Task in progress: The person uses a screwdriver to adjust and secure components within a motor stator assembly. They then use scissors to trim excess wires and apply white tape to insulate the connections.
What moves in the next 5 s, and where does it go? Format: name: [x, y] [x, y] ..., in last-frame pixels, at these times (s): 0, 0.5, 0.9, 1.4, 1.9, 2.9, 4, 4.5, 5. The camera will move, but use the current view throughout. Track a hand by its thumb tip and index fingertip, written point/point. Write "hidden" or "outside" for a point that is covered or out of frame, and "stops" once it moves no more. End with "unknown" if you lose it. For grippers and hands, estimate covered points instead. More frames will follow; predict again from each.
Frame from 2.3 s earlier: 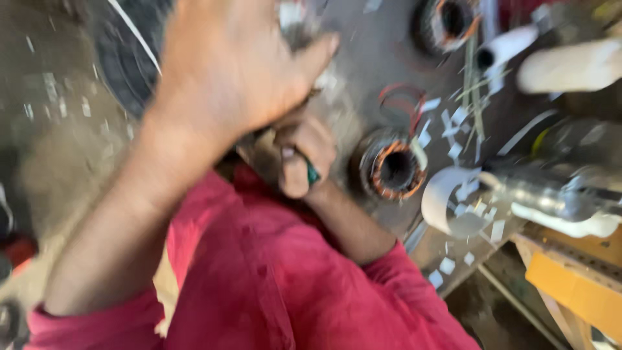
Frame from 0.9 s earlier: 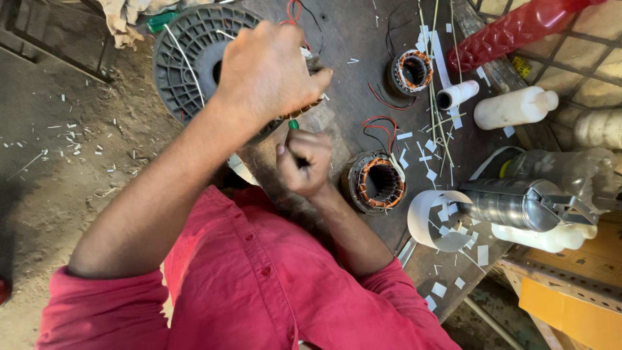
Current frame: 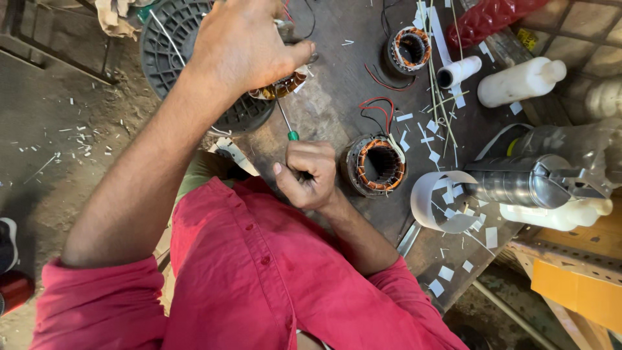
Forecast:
green-handled screwdriver: [292, 133] [294, 135] [285, 133] [286, 132] [276, 138] [300, 152] [318, 146] [374, 180] [351, 185]
yellow-wound stator in metal housing: [277, 80] [282, 81] [285, 87] [291, 87] [277, 80] [281, 79] [287, 86] [273, 84] [261, 82]
red and black stator lead wires: [294, 14] [297, 21] [292, 18] [285, 14] [278, 10] [284, 7] hidden hidden [271, 44]
left hand: [305, 47]/[283, 15] [308, 53]/[285, 27] [310, 56]/[290, 29] [314, 60]/[290, 41] [307, 55]/[282, 23] [310, 46]/[281, 13] [323, 55]/[287, 46] unknown
right hand: [278, 165]/[306, 175] [280, 174]/[301, 177] [286, 177]/[291, 170] [290, 178]/[298, 172] [261, 181]/[264, 166] [295, 159]/[288, 146] [319, 149]/[309, 140] [359, 181]/[352, 165] [342, 182]/[331, 175]

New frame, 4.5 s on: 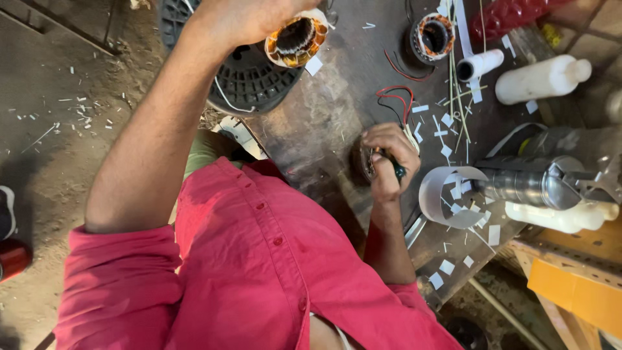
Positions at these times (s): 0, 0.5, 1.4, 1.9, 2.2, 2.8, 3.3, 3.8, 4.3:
green-handled screwdriver: [389, 160] [370, 163] hidden hidden hidden [271, 203] [324, 135] [312, 140] [309, 141]
yellow-wound stator in metal housing: [293, 52] [280, 51] hidden hidden hidden [245, 76] outside [261, 45] [246, 36]
red and black stator lead wires: hidden [299, 2] hidden hidden hidden [317, 22] outside outside outside
right hand: [373, 160]/[367, 143] [354, 162]/[343, 154] [214, 100]/[209, 94] [116, 88]/[116, 82] [179, 202]/[176, 200] [244, 209]/[250, 198] [320, 139]/[318, 123] [304, 144]/[308, 130] [302, 146]/[304, 132]

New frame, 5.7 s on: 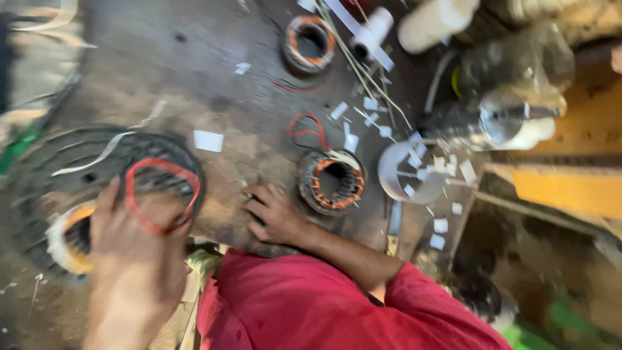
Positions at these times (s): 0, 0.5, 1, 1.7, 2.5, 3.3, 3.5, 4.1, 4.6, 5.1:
green-handled screwdriver: [253, 197] [248, 202] [247, 208] stops
yellow-wound stator in metal housing: [80, 236] [63, 280] stops
brass-handled scissors: [394, 236] [394, 236] [392, 281] [348, 284] [288, 287] [333, 286] [333, 286] [333, 286] [323, 278] [295, 288]
red and black stator lead wires: [160, 190] hidden hidden [161, 263] [161, 247] [164, 236] [159, 225] [166, 222] [154, 244] [146, 271]
right hand: [252, 221]/[249, 207] [269, 232]/[260, 214] [389, 250]/[420, 221] [292, 255]/[287, 247] [296, 286]/[286, 274] [307, 261]/[312, 256] [399, 210]/[399, 206] [419, 216]/[423, 211] [338, 274]/[335, 252] [319, 273]/[317, 262]

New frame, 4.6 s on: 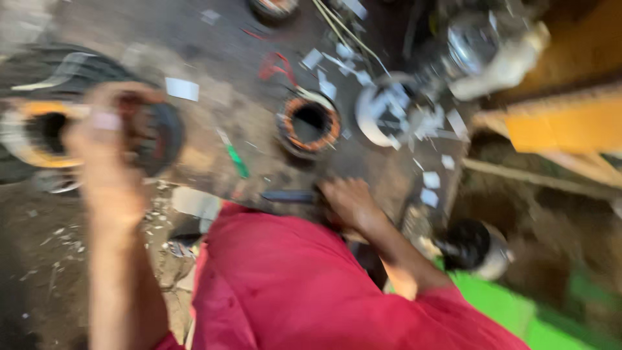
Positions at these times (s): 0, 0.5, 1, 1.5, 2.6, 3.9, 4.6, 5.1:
brass-handled scissors: [309, 197] [284, 210] [279, 207] [247, 203] [185, 184] [200, 89] [188, 50] [189, 127]
red and black stator lead wires: [131, 112] [115, 128] [104, 126] [106, 132] [135, 135] [154, 130] [169, 135] [120, 119]
left hand: [109, 103]/[144, 101] [115, 134]/[132, 100] [94, 137]/[134, 119] [78, 140]/[135, 131] [118, 138]/[164, 143] [137, 135]/[133, 118] [161, 151]/[159, 146] [123, 133]/[119, 129]
right hand: [328, 206]/[323, 185] [310, 207]/[307, 197] [323, 214]/[314, 202] [319, 203]/[299, 214] [270, 203]/[237, 199] [180, 155]/[187, 112] [185, 125]/[194, 97] [246, 166]/[236, 156]

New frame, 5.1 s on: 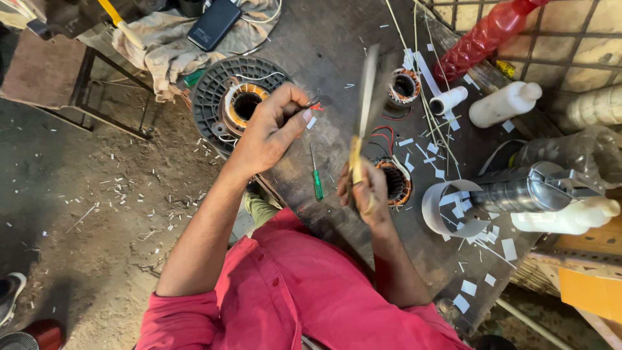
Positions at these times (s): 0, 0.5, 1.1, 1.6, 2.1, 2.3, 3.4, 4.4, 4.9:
brass-handled scissors: [360, 134] [322, 147] [319, 146] [326, 143] [325, 139] [335, 142] [325, 144] [331, 135] [328, 140]
red and black stator lead wires: [313, 106] [309, 112] [305, 110] [300, 108] [301, 106] [305, 105] [313, 113] [308, 97] [309, 120]
left hand: [309, 115]/[307, 111] [313, 120]/[306, 114] [308, 122]/[300, 112] [309, 122]/[302, 111] [309, 118]/[301, 108] [308, 113]/[304, 108] [310, 123]/[309, 113] [307, 106]/[306, 103] [311, 131]/[316, 115]
right hand: [360, 182]/[345, 171] [321, 192]/[321, 185] [309, 186]/[321, 178] [314, 173]/[333, 168] [314, 173]/[330, 168] [320, 186]/[334, 172] [312, 176]/[325, 170] [325, 180]/[322, 164] [320, 187]/[331, 173]

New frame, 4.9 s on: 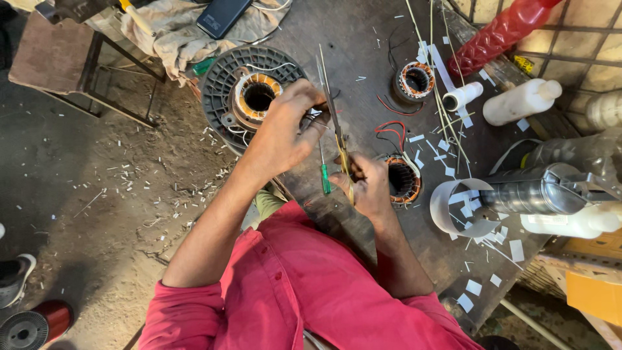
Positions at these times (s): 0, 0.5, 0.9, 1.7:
left hand: [320, 121]/[326, 104] [321, 111]/[321, 105] [316, 117]/[324, 101] [317, 103]/[320, 97]
right hand: [328, 178]/[339, 165] [323, 183]/[343, 171] [324, 164]/[343, 160] [328, 172]/[337, 155]

